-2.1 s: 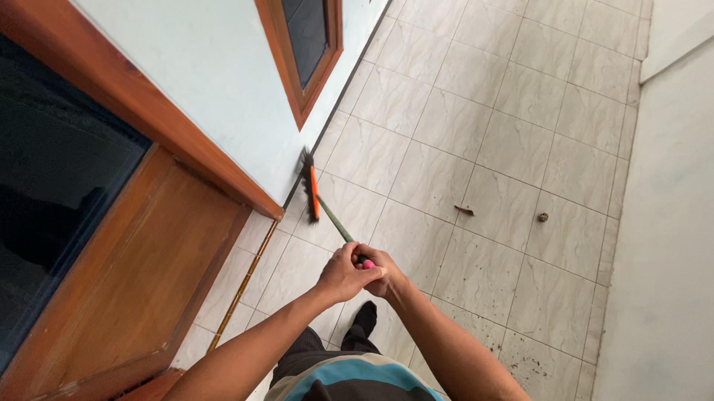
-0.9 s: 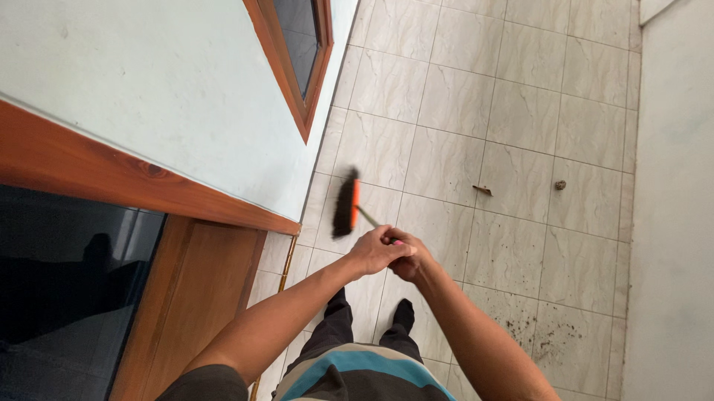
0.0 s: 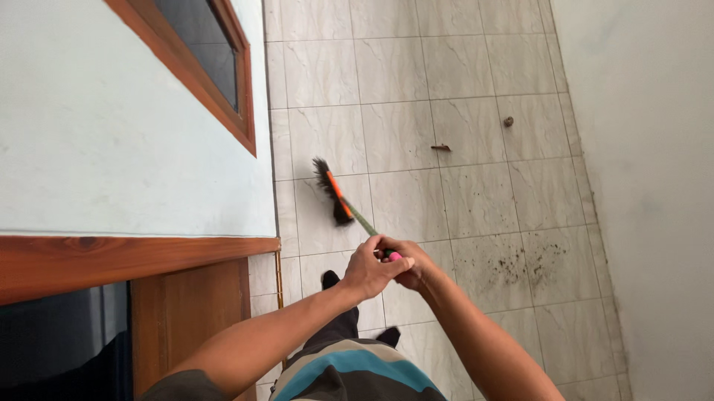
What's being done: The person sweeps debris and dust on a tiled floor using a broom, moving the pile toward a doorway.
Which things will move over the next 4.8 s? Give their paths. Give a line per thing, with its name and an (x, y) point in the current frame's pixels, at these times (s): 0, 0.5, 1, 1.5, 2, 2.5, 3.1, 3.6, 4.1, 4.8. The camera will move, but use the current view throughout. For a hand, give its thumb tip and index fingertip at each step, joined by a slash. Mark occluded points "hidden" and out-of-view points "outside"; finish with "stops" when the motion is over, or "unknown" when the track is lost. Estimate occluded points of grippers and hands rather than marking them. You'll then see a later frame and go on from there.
broom with orange head and green handle: (343, 200) (485, 228) outside (488, 301) (574, 377) (499, 290) (599, 373) (535, 243) (617, 303) (561, 225)
left hand: (410, 265)/(388, 242) (494, 339)/(470, 283) outside (506, 376)/(477, 353) outside (519, 371)/(488, 354) (569, 385)/(562, 390) (572, 318)/(525, 290) (595, 324)/(571, 320) (599, 310)/(564, 288)
right hand: (381, 239)/(376, 248) (469, 289)/(465, 293) (506, 390)/(501, 394) (482, 352)/(475, 355) (508, 379)/(500, 385) (489, 343)/(481, 347) (533, 363)/(524, 362) (533, 293)/(526, 296) (558, 313)/(551, 313) (557, 281)/(552, 285)

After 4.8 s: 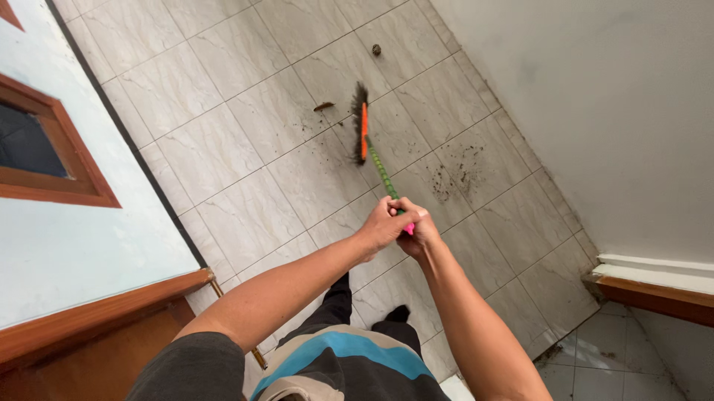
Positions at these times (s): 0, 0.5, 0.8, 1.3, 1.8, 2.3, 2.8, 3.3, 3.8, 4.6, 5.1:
broom with orange head and green handle: (370, 147) (533, 205) (489, 211) (496, 183) (469, 250) (473, 222) (599, 226) (519, 154) (627, 154) (569, 126) (511, 187)
pile of dark dirt crumbs: (453, 175) (453, 175) (472, 170) (478, 172) (478, 172) (478, 172) (478, 172) (397, 132) (365, 128) stops
left hand: (419, 215)/(404, 205) (536, 239)/(520, 243) (517, 234)/(505, 233) (545, 265)/(501, 237) (481, 282)/(471, 286) (530, 299)/(496, 268) (602, 248)/(590, 258) (586, 207)/(553, 200) (637, 201)/(614, 214) (635, 203)/(591, 194) (537, 222)/(530, 225)
right hand: (397, 201)/(395, 207) (508, 227)/(502, 235) (489, 225)/(489, 233) (514, 246)/(509, 250) (457, 270)/(455, 280) (498, 270)/(494, 275) (565, 238)/(562, 246) (543, 199)/(541, 201) (598, 198)/(594, 206) (586, 194)/(581, 200) (499, 217)/(502, 225)

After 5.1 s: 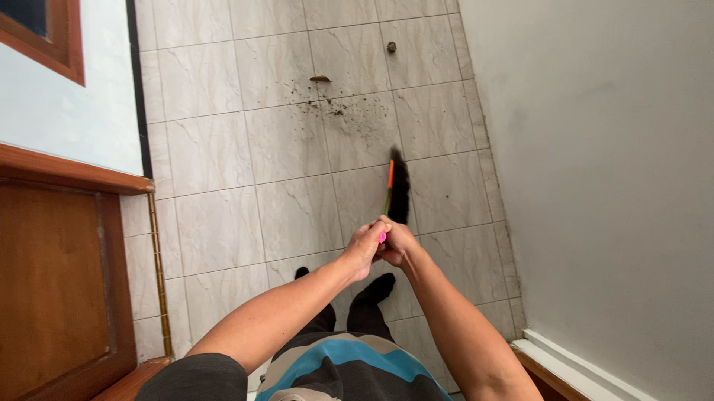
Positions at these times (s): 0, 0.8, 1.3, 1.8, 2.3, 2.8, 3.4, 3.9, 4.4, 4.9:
broom with orange head and green handle: (390, 189) (405, 205) (336, 148) (477, 225) (463, 126) (539, 168) (442, 44) (543, 146) (472, 69) (517, 67)
pile of dark dirt crumbs: (340, 111) (340, 111) (301, 117) (340, 111) stops
left hand: (388, 226)/(388, 230) (369, 243)/(371, 250) (377, 250)/(365, 228) (446, 235)/(434, 244) (520, 208)/(484, 198) (533, 176)/(530, 189) (507, 119)/(469, 119) (551, 165)/(534, 176) (511, 121)/(485, 128) (513, 95)/(496, 117)
right hand: (377, 217)/(375, 226) (364, 232)/(361, 241) (367, 227)/(363, 230) (435, 228)/(431, 237) (487, 197)/(484, 200) (507, 182)/(505, 185) (477, 122)/(473, 121) (520, 171)/(512, 174) (480, 129)/(475, 130) (488, 111)/(477, 113)

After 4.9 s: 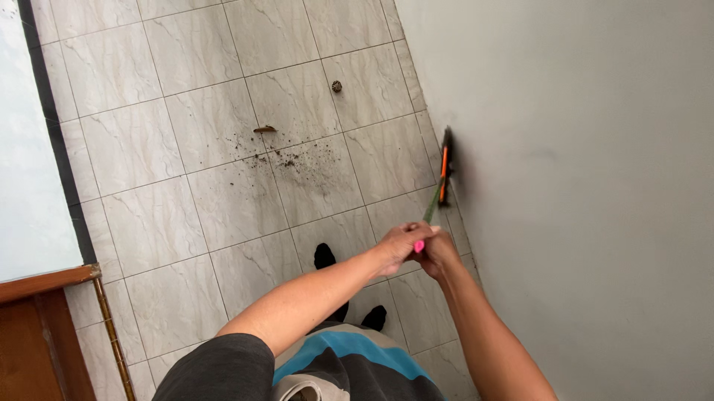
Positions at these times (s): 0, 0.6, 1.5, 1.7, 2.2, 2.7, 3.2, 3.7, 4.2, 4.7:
broom with orange head and green handle: (442, 180) (339, 103) (377, 70) (377, 40) (433, 54) outside (402, 16) outside outside outside
small round brown lump: (337, 87) (337, 87) (337, 87) (337, 87) (337, 87) (305, 7) (275, 56) stops
left hand: (435, 229)/(427, 230) (399, 170)/(369, 165) (414, 92)/(398, 101) (441, 81)/(423, 89) (434, 72)/(440, 81) (374, 37)/(365, 48) (398, 54)/(401, 76) (377, 23)/(366, 46) (387, 3)/(396, 21) outside
right hand: (418, 226)/(407, 226) (382, 168)/(376, 172) (396, 103)/(394, 109) (419, 96)/(416, 101) (418, 87)/(421, 94) (359, 52)/(355, 57) (391, 66)/(385, 79) (364, 49)/(359, 53) (379, 21)/(375, 35) outside/(377, 4)

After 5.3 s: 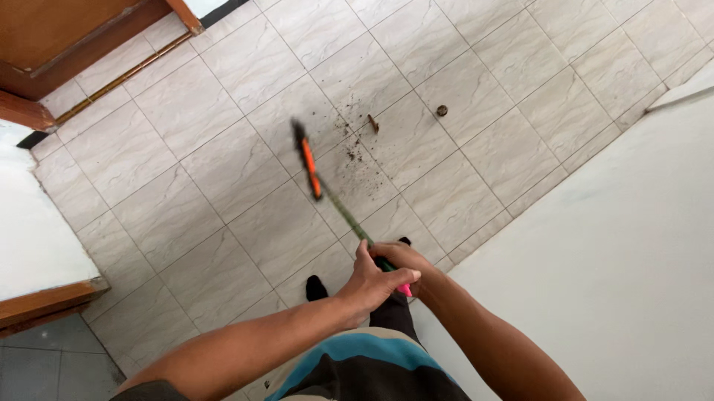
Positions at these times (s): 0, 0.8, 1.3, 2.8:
broom with orange head and green handle: (321, 184) (372, 186) (349, 237) (323, 164)
pile of dark dirt crumbs: (354, 153) (330, 172) (339, 168) (323, 144)
left hand: (418, 272)/(361, 238) (393, 314)/(368, 262) (403, 321)/(396, 285) (331, 278)/(319, 225)
right hand: (371, 249)/(366, 257) (381, 270)/(378, 274) (386, 277)/(381, 288) (324, 229)/(320, 235)

